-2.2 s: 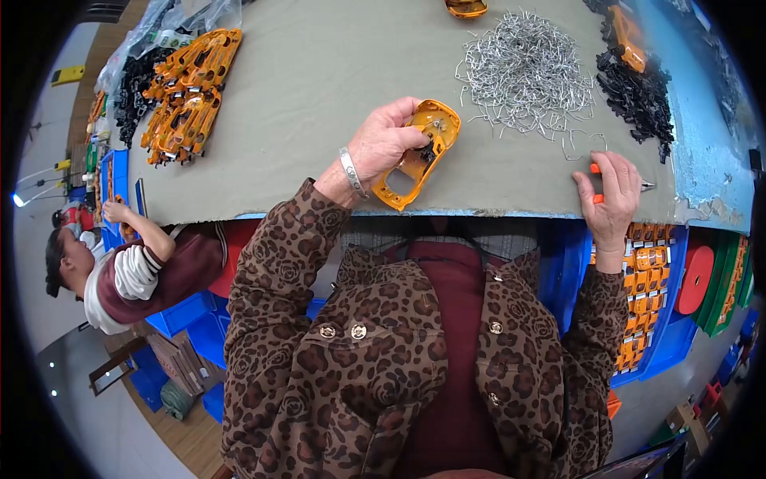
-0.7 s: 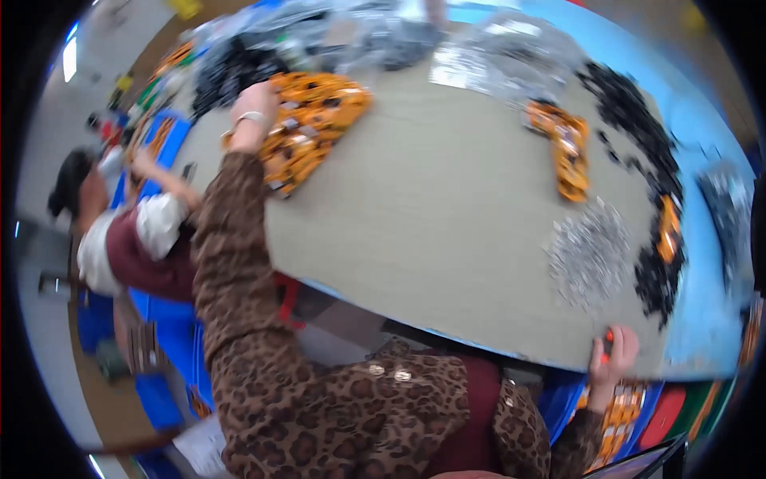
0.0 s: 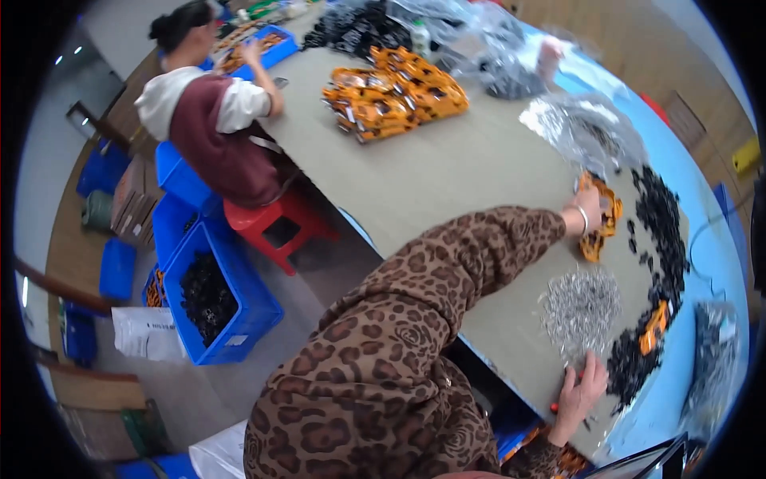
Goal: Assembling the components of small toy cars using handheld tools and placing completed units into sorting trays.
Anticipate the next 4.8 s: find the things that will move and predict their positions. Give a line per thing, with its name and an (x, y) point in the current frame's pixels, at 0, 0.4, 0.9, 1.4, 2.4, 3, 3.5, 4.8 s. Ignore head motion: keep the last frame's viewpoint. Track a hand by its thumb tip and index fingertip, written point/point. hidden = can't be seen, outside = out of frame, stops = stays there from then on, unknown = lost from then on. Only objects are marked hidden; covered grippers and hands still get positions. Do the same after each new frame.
orange toy car shell: (588, 192) (524, 227) (516, 238) (507, 273) (520, 308) (520, 313) (515, 303) (514, 324)
bent wire spring: hidden hidden hidden hidden (552, 306) (552, 307) (554, 323) (542, 312)
left hand: (598, 211)/(599, 203) (514, 232)/(514, 232) (514, 224)/(526, 221) (507, 272)/(517, 262) (524, 307)/(537, 297) (521, 311)/(537, 298) (522, 308)/(536, 294) (526, 316)/(538, 305)
right hand: (574, 370)/(591, 353) (580, 345)/(586, 338) (576, 334)/(579, 330) (574, 323)/(579, 322) (555, 315)/(562, 307) (552, 313)/(561, 309) (551, 326)/(559, 324) (544, 326)/(550, 319)

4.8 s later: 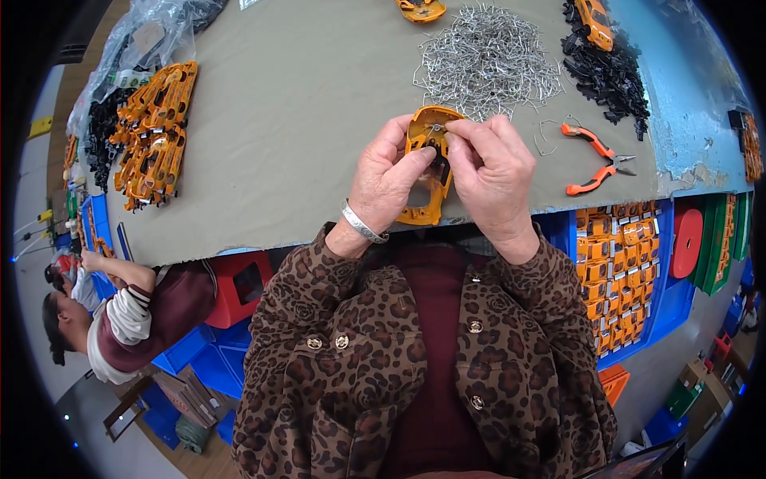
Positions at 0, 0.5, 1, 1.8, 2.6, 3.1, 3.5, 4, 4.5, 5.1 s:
orange toy car shell: (427, 165) (430, 163) (379, 167) (388, 177) (390, 176) (390, 172) (378, 168) (247, 169) (123, 150) hidden
orange toy car shell: (421, 7) (421, 7) (421, 7) (421, 7) (421, 7) (421, 7) (421, 7) (421, 7) (421, 7) outside
orange-handled pliers: (601, 160) (601, 160) (595, 169) (478, 113) (445, 165) (607, 174) (581, 153) (597, 163) (594, 167) (592, 171)
bent wire spring: (437, 128) (438, 129) (399, 137) (421, 153) (418, 149) (407, 141) hidden hidden hidden hidden
left hand: (427, 148)/(429, 120) (429, 145)/(429, 113) (387, 135)/(400, 123) (411, 153)/(427, 147) (411, 143)/(422, 140) (398, 153)/(411, 125) (382, 145)/(391, 110) (237, 150)/(234, 120) (131, 152)/(128, 150) outside
right hand: (458, 137)/(454, 124) (455, 148)/(454, 132) (564, 190)/(570, 126) (608, 82)/(474, 15) (491, 206)/(431, 104) (566, 189)/(597, 134) (555, 152)/(569, 124) (566, 155)/(580, 127) (571, 167)/(583, 140) (554, 168)/(574, 138)

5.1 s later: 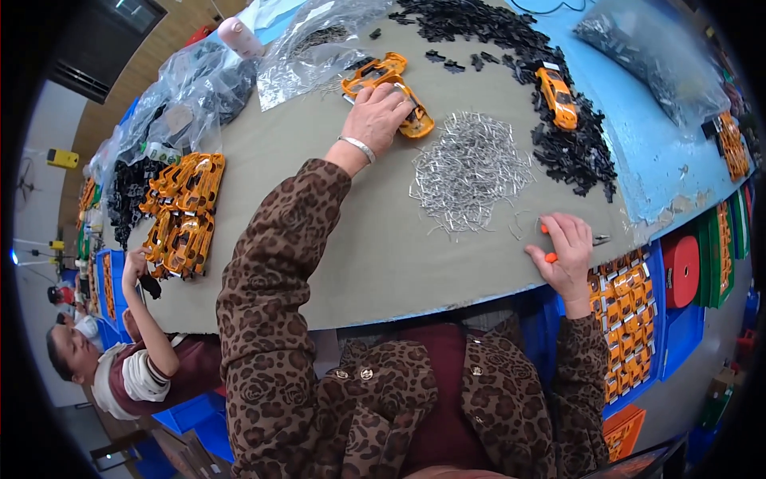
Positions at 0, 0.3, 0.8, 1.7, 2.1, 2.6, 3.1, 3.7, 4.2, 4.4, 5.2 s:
orange toy car shell: (401, 108) (410, 161) (363, 225) (385, 252) (395, 254) (396, 252) (377, 271) (394, 273) (398, 268) stops
orange-handled pliers: (569, 242) (565, 233) (562, 207) (562, 207) (562, 207) (562, 207) (562, 207) (562, 207) (562, 207) (562, 207) (567, 215)
bent wire spring: hidden hidden hidden hidden (512, 171) (489, 204) (439, 221) (408, 238) (407, 235) (408, 234) hidden
left hand: (396, 114)/(407, 107) (393, 178)/(397, 163) (359, 205)/(346, 188) (410, 210)/(413, 204) (419, 215)/(423, 204) (419, 215)/(424, 202) (390, 223)/(404, 217) (399, 242)/(410, 227) (405, 250)/(410, 225) (405, 250)/(409, 224) (417, 233)/(425, 218)
right hand: (533, 247)/(548, 218) (530, 241)/(546, 207) (495, 172)/(498, 153) (535, 136)/(526, 126) (530, 154)/(520, 143) (501, 196)/(488, 182) (461, 233)/(450, 224) (428, 244)/(421, 234) (425, 242)/(418, 231) (425, 238)/(417, 229) (542, 224)/(542, 178)

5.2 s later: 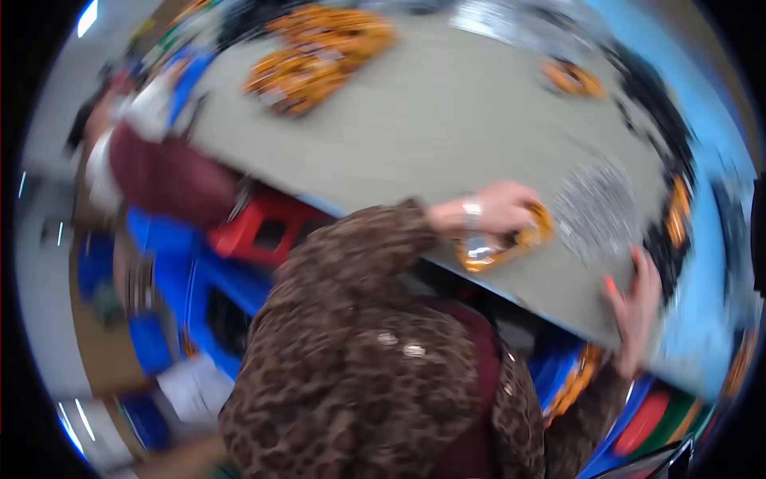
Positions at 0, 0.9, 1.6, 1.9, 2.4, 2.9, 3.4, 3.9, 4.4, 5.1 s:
orange toy car shell: (505, 237) (490, 223) (485, 235) (487, 236) (485, 234) (480, 230) (493, 230) (494, 233) (494, 234) (267, 52)
orange-handled pliers: (625, 291) (669, 259) (571, 220) (552, 247) (564, 242) (567, 248) (585, 245) (637, 310) (602, 302) (609, 306)
bent wire spring: hidden hidden (513, 231) (517, 226) (512, 223) (508, 215) (520, 215) (514, 215) hidden hidden
left hand: (523, 219)/(532, 212) (518, 218)/(527, 218) (513, 224)/(525, 226) (516, 221)/(524, 221) (506, 222)/(522, 215) (500, 218)/(515, 207) (509, 220)/(527, 206) (505, 222)/(525, 205) (504, 224)/(523, 206) (268, 35)/(266, 22)
right hand: (610, 283)/(634, 248) (712, 295)/(710, 234) (649, 229)/(611, 186) (590, 280)/(582, 226) (606, 274)/(585, 221) (587, 273)/(568, 217) (632, 277)/(600, 221) (624, 295)/(649, 278) (589, 291)/(607, 278) (593, 295)/(611, 281)

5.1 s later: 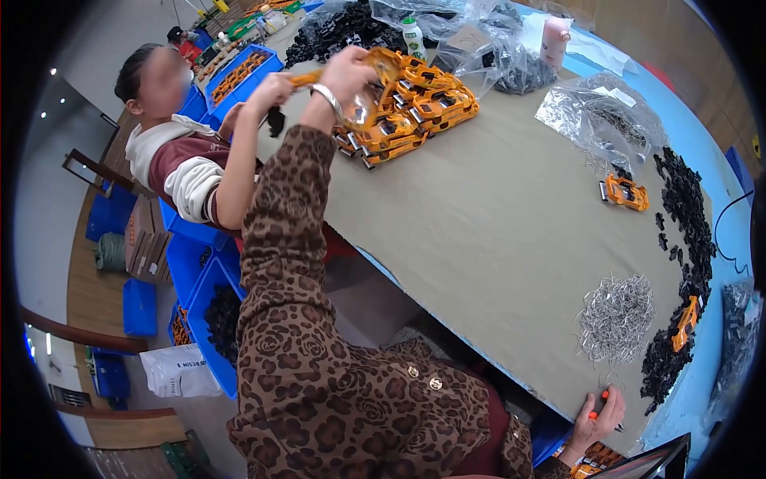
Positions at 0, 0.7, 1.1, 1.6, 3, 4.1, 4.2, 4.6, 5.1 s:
orange toy car shell: (369, 90) (409, 77) hidden hidden hidden hidden hidden hidden hidden
orange toy car shell: (625, 193) (625, 193) (627, 195) (550, 269) (565, 349) (561, 350) (553, 344) (531, 330) (530, 332)
orange-handled pliers: (604, 410) (605, 405) (610, 414) (630, 407) (627, 406) (627, 406) (627, 406) (620, 407) (617, 362)
bent wire spring: hidden hidden hidden hidden (582, 344) (579, 340) (567, 327) (548, 325) (551, 336)
left hand: (375, 74)/(375, 58) (426, 93)/(425, 91) (615, 202)/(624, 178) (536, 277)/(548, 238) (578, 326)/(583, 324) (572, 332)/(585, 322) (565, 324)/(575, 318) (549, 321)/(552, 322) (550, 330)/(556, 333)
right hand: (594, 398)/(613, 389) (588, 397)/(610, 388) (581, 397)/(610, 390) (599, 383)/(626, 374) (588, 352)/(595, 348) (561, 366)/(588, 353) (562, 384)/(594, 363) (600, 411)/(633, 379) (666, 378)/(667, 339)

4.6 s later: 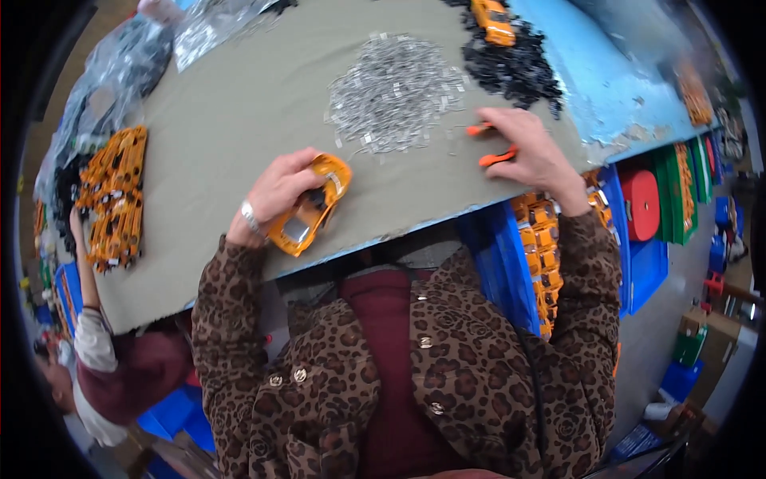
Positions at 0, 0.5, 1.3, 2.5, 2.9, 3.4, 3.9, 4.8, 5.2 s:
orange toy car shell: (309, 204) (316, 205) (320, 204) (311, 209) (314, 213) (316, 214) (281, 212) (114, 262) (94, 230)
orange-handled pliers: (509, 144) (386, 127) (317, 180) (511, 162) (511, 162) (506, 163) (511, 161) (518, 163) (503, 162)
bent wire spring: (329, 177) (342, 180) (337, 173) (308, 175) (310, 182) (309, 179) (267, 182) hidden hidden
left hand: (322, 174)/(333, 169) (331, 179)/(347, 171) (331, 172)/(345, 164) (308, 190)/(309, 161) (312, 202)/(313, 174) (310, 195)/(312, 168) (261, 195)/(272, 171) (104, 250)/(93, 238) (104, 206)/(104, 206)
right hand: (500, 167)/(489, 108) (478, 64)/(401, 36) (375, 174)/(343, 134) (481, 163)/(492, 139) (482, 163)/(491, 139) (488, 163)/(496, 140) (489, 158)/(494, 136) (500, 157)/(504, 136) (501, 170)/(505, 147)

